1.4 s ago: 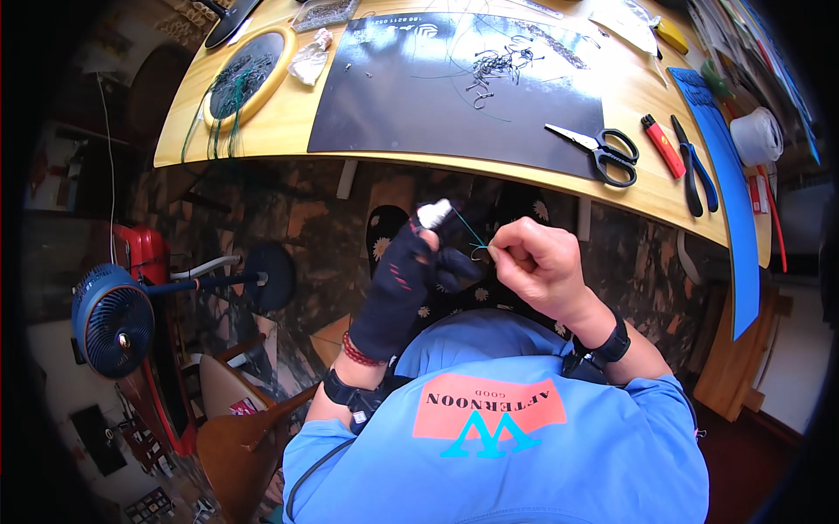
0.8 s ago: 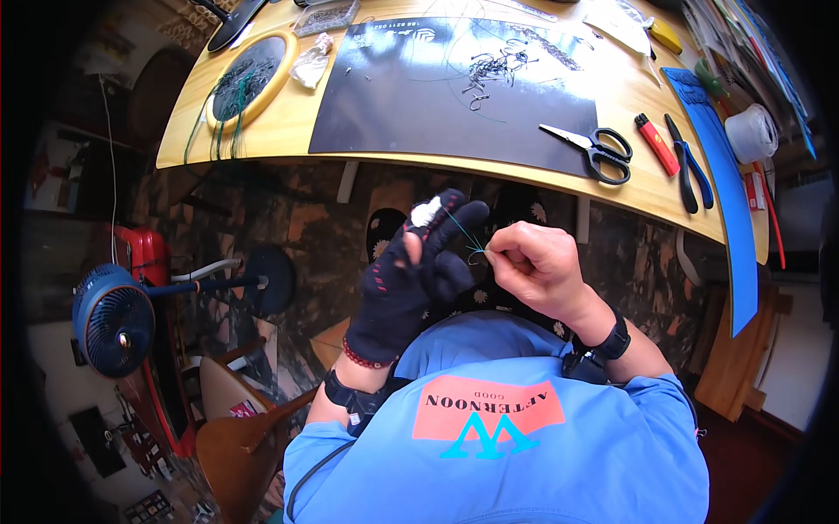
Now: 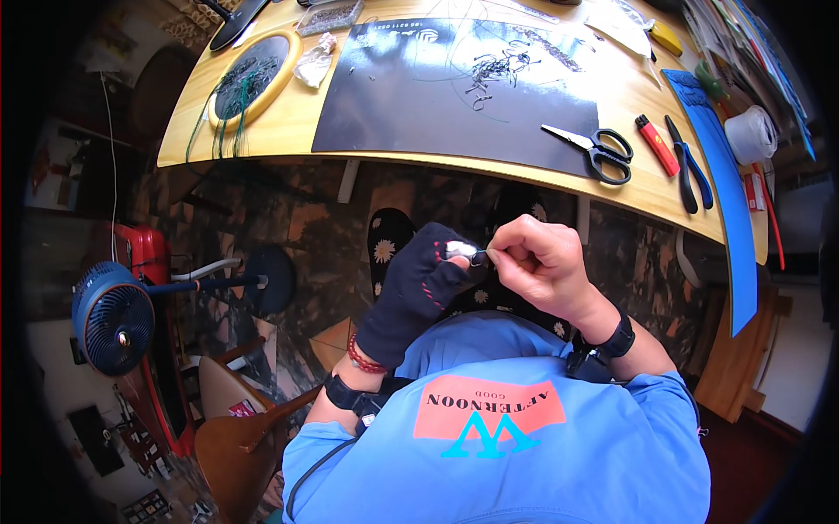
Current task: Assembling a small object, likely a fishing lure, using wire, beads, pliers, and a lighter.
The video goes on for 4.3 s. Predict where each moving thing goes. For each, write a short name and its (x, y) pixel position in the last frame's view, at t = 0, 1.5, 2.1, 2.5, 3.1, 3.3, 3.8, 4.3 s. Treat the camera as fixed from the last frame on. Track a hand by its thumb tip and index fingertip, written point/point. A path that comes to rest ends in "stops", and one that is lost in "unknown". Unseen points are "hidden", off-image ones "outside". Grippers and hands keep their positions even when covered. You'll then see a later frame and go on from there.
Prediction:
left hand: (450, 243)/(463, 238) (417, 238)/(435, 246) (454, 261)/(450, 230) (424, 253)/(453, 234) (465, 260)/(461, 243) (427, 255)/(451, 237) (467, 259)/(465, 212) (465, 260)/(455, 220)

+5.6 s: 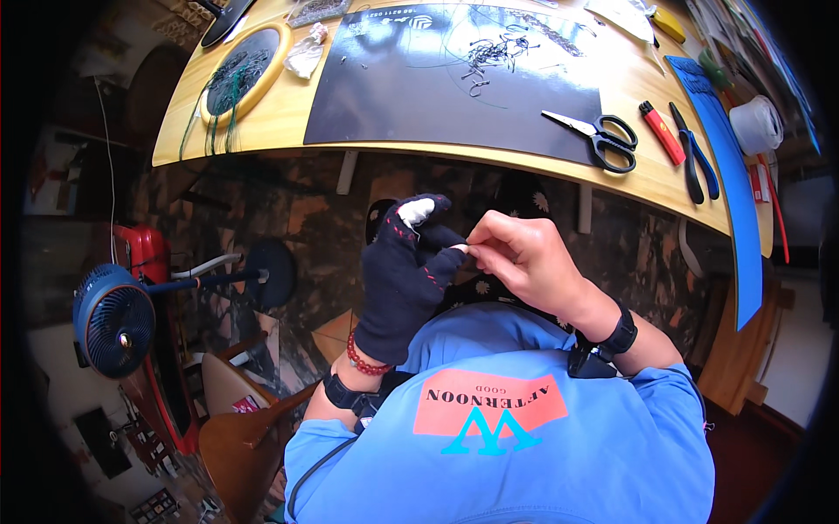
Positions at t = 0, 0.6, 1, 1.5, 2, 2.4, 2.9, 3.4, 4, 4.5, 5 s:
fishing hook with green line: (467, 245) (469, 228) (490, 297) hidden hidden hidden (492, 232) (480, 241) (467, 232) (465, 239) (466, 242)
left hand: (458, 248)/(435, 201) (453, 244)/(440, 218) (473, 322)/(463, 311) (461, 502)/(463, 500) (462, 487)/(466, 490) (460, 468)/(466, 471) (471, 255)/(470, 242) (474, 254)/(469, 247) (442, 239)/(452, 253) (430, 250)/(444, 264) (424, 242)/(435, 267)
right hand: (472, 247)/(481, 247) (482, 229)/(487, 233) (517, 296)/(513, 302) (573, 481)/(577, 476) (579, 444)/(551, 434) (522, 329)/(524, 332) (516, 226)/(516, 215) (501, 243)/(500, 235) (502, 240)/(505, 238) (483, 245)/(469, 218) (480, 246)/(481, 242)

